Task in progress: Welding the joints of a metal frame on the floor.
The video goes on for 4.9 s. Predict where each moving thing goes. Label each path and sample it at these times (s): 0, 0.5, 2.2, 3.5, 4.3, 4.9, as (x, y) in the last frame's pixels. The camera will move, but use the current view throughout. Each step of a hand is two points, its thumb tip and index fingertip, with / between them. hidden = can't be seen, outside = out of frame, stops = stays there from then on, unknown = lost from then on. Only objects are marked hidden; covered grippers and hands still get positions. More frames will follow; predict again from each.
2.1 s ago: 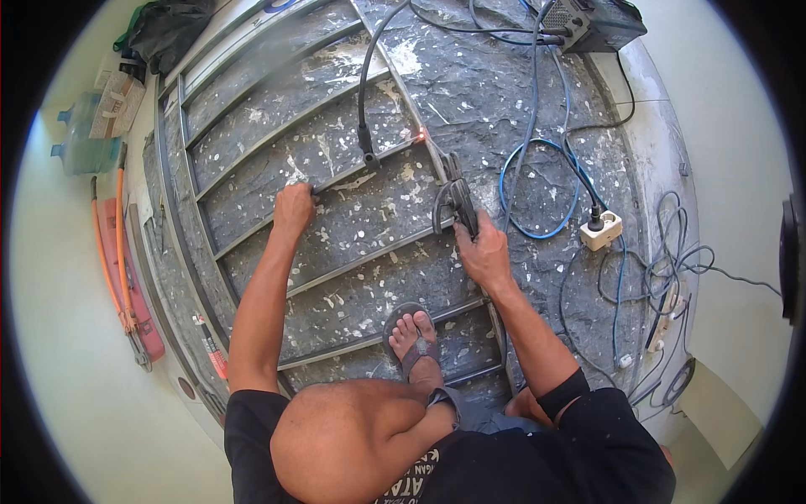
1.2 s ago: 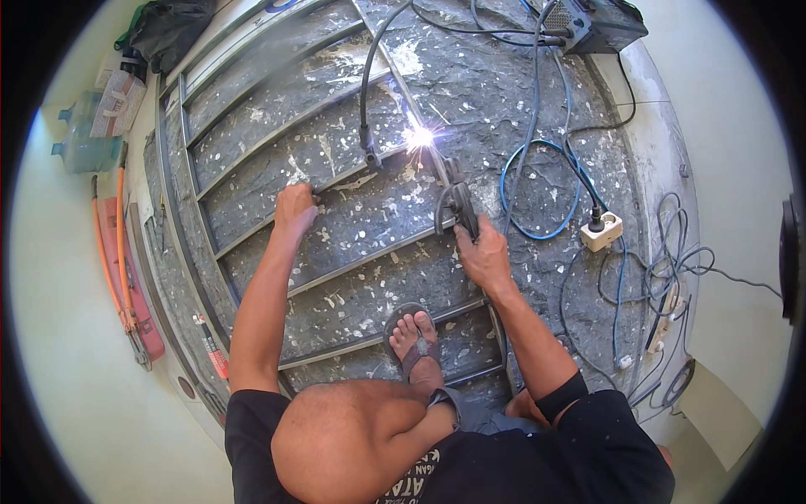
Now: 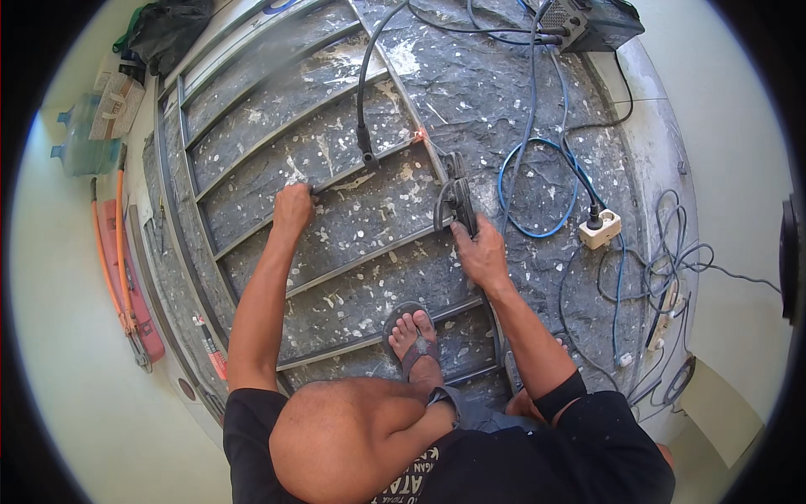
right hand: (456, 226)/(465, 226) (454, 225)/(462, 225) (454, 224)/(463, 221) (474, 218)/(486, 214) (461, 220)/(469, 217) (455, 220)/(457, 221)

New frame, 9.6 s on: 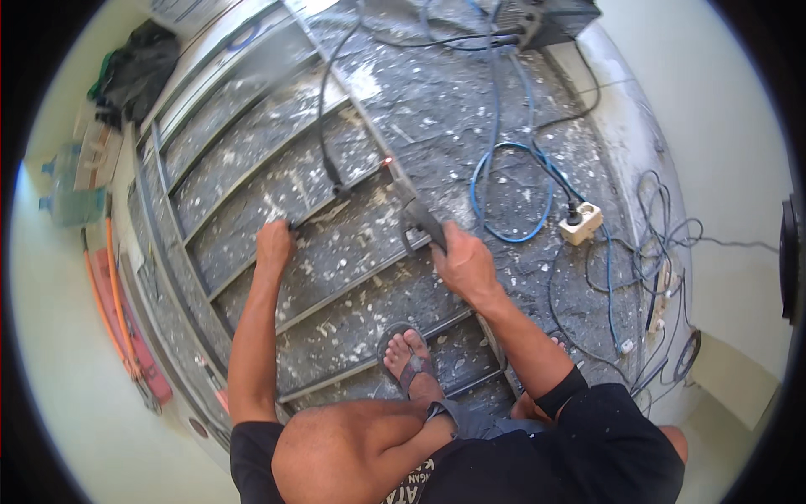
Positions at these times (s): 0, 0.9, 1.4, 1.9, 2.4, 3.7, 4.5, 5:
black welding electrode holder: (422, 217) (611, 220) (621, 241) (612, 232) (473, 207) (436, 211) (435, 207) (443, 200)
left hand: (295, 233)/(288, 232) (505, 43)/(496, 20) (520, 38)/(505, 16) (500, 30)/(512, 14) (268, 222)/(254, 202) (290, 230)/(284, 234) stops
right hand: (435, 237)/(447, 234) (595, 235)/(587, 240) (606, 256)/(598, 260) (597, 248)/(590, 252) (477, 239)/(487, 236) (444, 233)/(457, 230) stops

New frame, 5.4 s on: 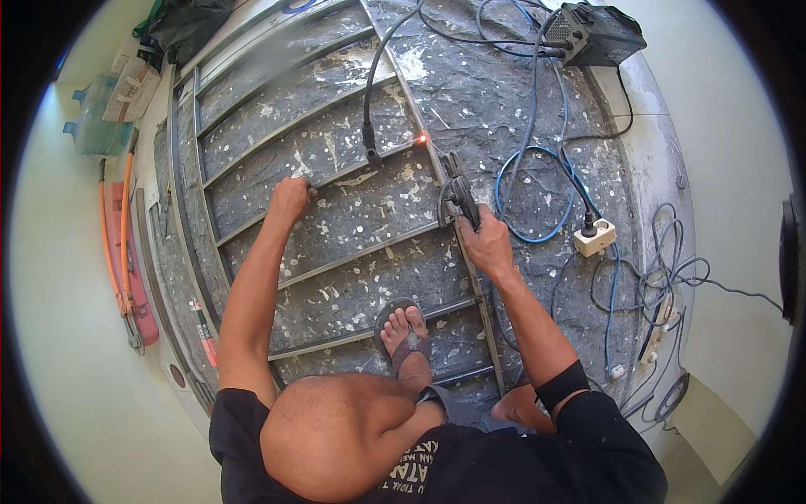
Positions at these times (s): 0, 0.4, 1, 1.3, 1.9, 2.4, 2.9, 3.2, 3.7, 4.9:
black welding electrode holder: (461, 192) (461, 193) (461, 193) (460, 193) (461, 193) (459, 193) (464, 191) (467, 192) (530, 217) (456, 205)
left hand: (315, 191)/(305, 191) (313, 190)/(305, 190) (315, 191)/(304, 191) (313, 191)/(306, 190) (316, 191)/(304, 192) (313, 190)/(303, 192) (314, 192)/(304, 191) (314, 191)/(305, 191) (325, 189)/(314, 185) (289, 253)/(276, 251)
right hand: (463, 218)/(475, 216) (462, 218)/(475, 217) (462, 218)/(474, 217) (461, 219)/(473, 216) (461, 217)/(472, 215) (460, 218)/(470, 216) (463, 217)/(473, 216) (465, 217)/(475, 217) (524, 246)/(534, 240) (468, 238)/(474, 222)

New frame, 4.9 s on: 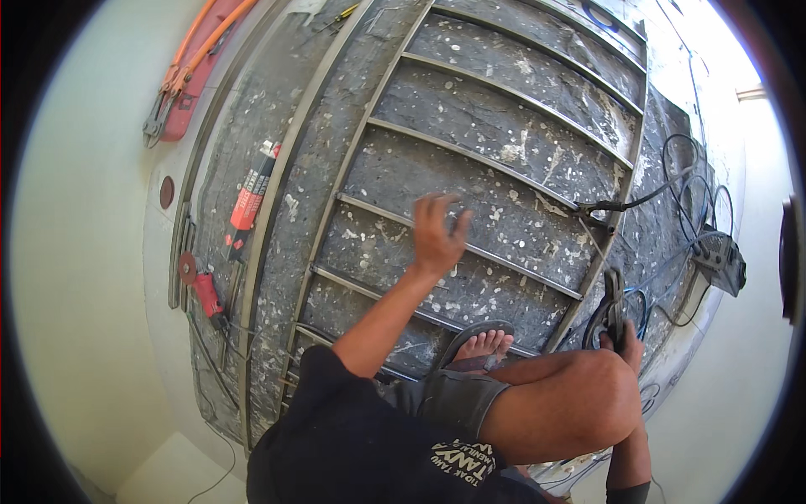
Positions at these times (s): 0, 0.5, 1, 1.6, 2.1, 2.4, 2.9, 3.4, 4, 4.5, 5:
black welding electrode holder: (615, 309) (507, 154) (414, 154) stops
left hand: (469, 214)/(455, 198) (330, 227)/(319, 223) (332, 223)/(319, 223) (333, 225)/(320, 224) (333, 225)/(322, 222) (330, 224)/(315, 221) (437, 283)/(420, 280) (449, 284)/(430, 284) stops
right hand: (603, 334)/(615, 328) (509, 199)/(526, 193) (418, 182)/(438, 180) unknown

